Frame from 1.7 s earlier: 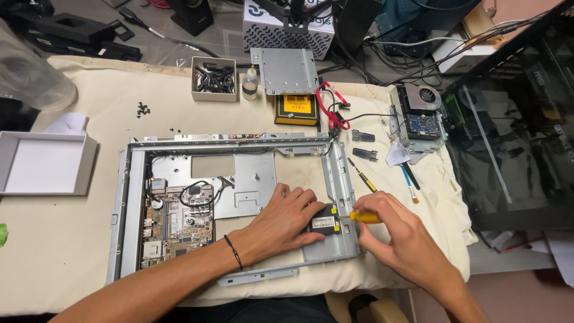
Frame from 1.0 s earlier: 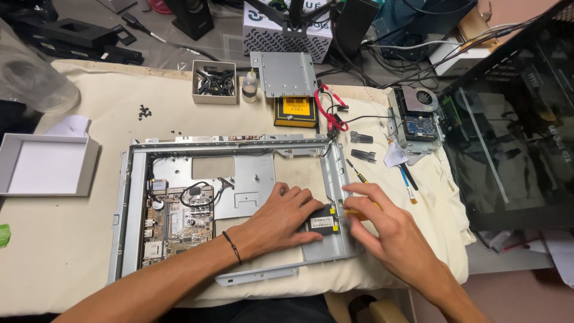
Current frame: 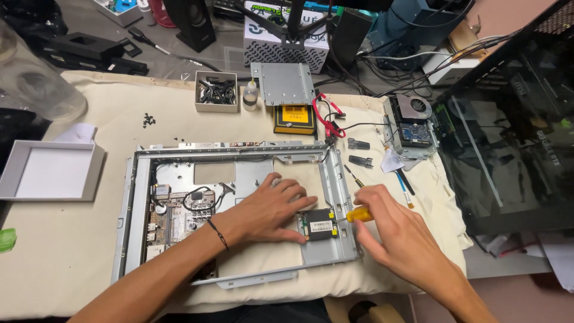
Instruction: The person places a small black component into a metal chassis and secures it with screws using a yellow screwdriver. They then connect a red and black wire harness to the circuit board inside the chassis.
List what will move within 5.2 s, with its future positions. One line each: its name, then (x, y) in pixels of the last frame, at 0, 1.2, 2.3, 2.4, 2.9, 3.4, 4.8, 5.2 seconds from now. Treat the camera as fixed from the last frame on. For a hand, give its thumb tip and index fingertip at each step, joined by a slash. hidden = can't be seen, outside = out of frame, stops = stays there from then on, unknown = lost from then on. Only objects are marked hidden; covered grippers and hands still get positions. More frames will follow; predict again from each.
yellow screwdriver: (358, 214) (360, 215) (357, 217) (358, 216) (349, 215) (352, 217) (344, 205) (251, 140)
left hand: (307, 241)/(315, 200) (240, 193)/(244, 147) (240, 194)/(243, 153) (239, 194)/(242, 153) (239, 193)/(241, 152) (239, 193)/(241, 153) (215, 198)/(217, 171) (134, 154)/(133, 148)
right hand: (355, 221)/(361, 206) (355, 215)/(364, 206) (357, 224)/(358, 216) (352, 219)/(364, 214) (339, 216)/(356, 221) (344, 219)/(353, 218) (338, 214)/(345, 204) (243, 145)/(256, 131)

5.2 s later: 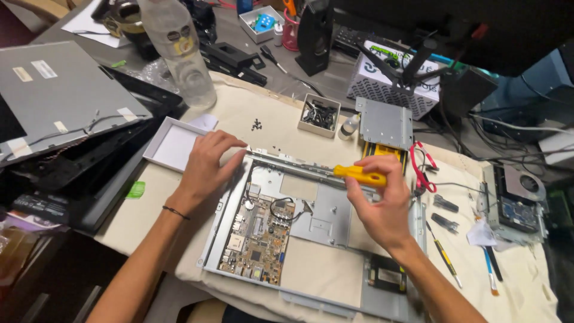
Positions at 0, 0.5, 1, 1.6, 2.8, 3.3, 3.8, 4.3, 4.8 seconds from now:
yellow screwdriver: (357, 175) (311, 130) (311, 134) (379, 174) (467, 314) (433, 311) (417, 297) (408, 288) (413, 282)
left hand: (246, 154)/(246, 149) (242, 164)/(247, 160) (243, 163)/(247, 159) (296, 183)/(298, 163) (372, 260)/(382, 258) (327, 210)/(320, 199) (322, 210)/(307, 206) stops
right hand: (348, 177)/(365, 169) (306, 134)/(315, 123) (306, 138)/(313, 126) (382, 172)/(392, 165) outside (424, 316)/(440, 309) (410, 303)/(421, 297) (408, 300)/(403, 282) (395, 287)/(401, 278)

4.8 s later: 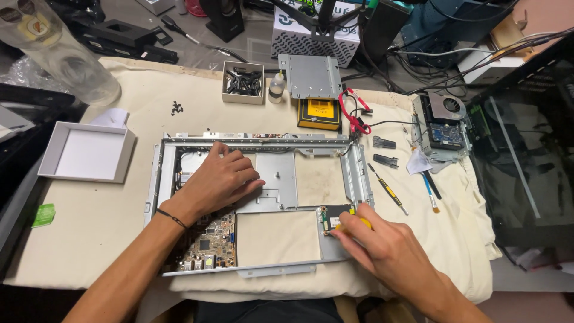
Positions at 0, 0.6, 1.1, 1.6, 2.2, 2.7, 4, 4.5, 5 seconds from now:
yellow screwdriver: (355, 223) (352, 221) (345, 219) (346, 228) (351, 224) (345, 227) (342, 229) (350, 226) (345, 227)
right hand: (341, 233)/(344, 223) (346, 236)/(334, 218) (338, 227)/(339, 217) (344, 232)/(343, 214) (345, 235)/(334, 215) (339, 231)/(345, 217) (342, 236)/(337, 213) (339, 237)/(339, 222) (340, 234)/(349, 222)

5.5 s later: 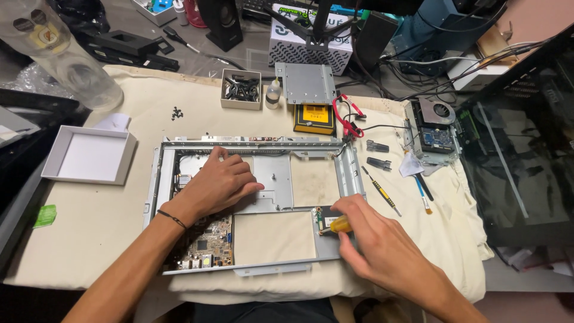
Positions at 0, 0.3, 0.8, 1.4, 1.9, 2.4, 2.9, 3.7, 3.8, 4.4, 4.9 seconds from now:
yellow screwdriver: (340, 224) (340, 228) (340, 230) (339, 230) (339, 230) (354, 224) (325, 217) (332, 189) (344, 187) (394, 206) (385, 219)
left hand: (262, 186)/(244, 186) (261, 186)/(244, 187) (262, 186)/(244, 186) (262, 186)/(244, 186) (261, 184)/(244, 186) (228, 188)/(224, 186) (203, 205)/(206, 197) (206, 205)/(204, 201) (206, 205)/(205, 200) (202, 198)/(203, 194) (202, 198)/(203, 194)
right hand: (341, 234)/(336, 211) (330, 232)/(340, 214) (333, 240)/(334, 221) (335, 239)/(339, 226) (330, 238)/(342, 229) (341, 238)/(350, 206) (309, 224)/(324, 197) (320, 194)/(351, 185) (333, 194)/(359, 188) (390, 209)/(396, 203) (386, 195)/(388, 194)

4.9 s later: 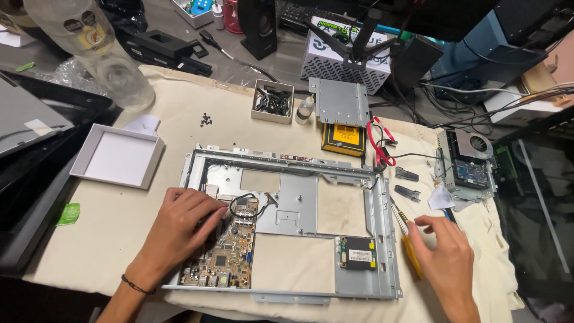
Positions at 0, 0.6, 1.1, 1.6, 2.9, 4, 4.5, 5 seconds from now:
yellow screwdriver: (409, 250) (417, 264) stops
red and black SATA wire harness: (380, 143) (380, 143) (381, 139) (389, 130) (315, 185) (342, 198) (338, 184) (323, 182)
short thin red and black cable with black plug: hidden hidden hidden hidden (317, 228) (313, 245) (331, 234) (306, 221)
left hand: (224, 213)/(225, 208) (223, 213)/(224, 208) (224, 213)/(224, 209) (223, 213)/(223, 210) (282, 266)/(290, 229) (303, 230)/(313, 218) (301, 182)/(300, 202) (280, 185)/(273, 205)
right hand: (413, 226)/(416, 226) (406, 138)/(402, 139) (391, 134)/(390, 134) (412, 133)/(410, 135) (346, 203)/(345, 202) (364, 215)/(362, 206) (373, 215)/(372, 207) (357, 214)/(360, 212)

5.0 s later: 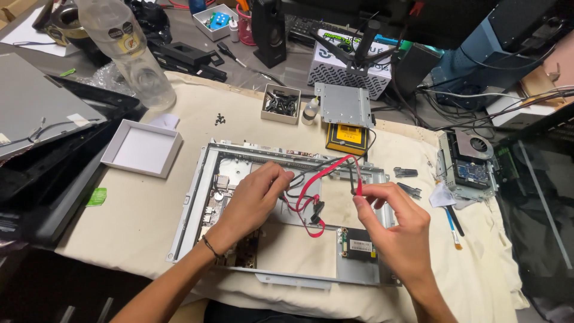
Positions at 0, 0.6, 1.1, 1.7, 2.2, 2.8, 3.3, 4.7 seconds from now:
red and black SATA wire harness: (327, 172) (328, 174) (351, 178) (312, 184) (312, 206) (313, 214) (307, 195) (306, 195)
left hand: (289, 175)/(282, 193) (290, 213)/(298, 213) (265, 228)/(269, 214) (276, 240)/(282, 220) (280, 253)/(279, 223) (272, 243)/(274, 223) (267, 228)/(269, 216) (265, 225)/(267, 214)
right hand: (358, 199)/(361, 197) (363, 198)/(362, 197) (373, 195)/(369, 192) (339, 219)/(341, 215) (330, 232)/(332, 221) (333, 233)/(329, 221) (328, 240)/(323, 225) (324, 247)/(314, 224)

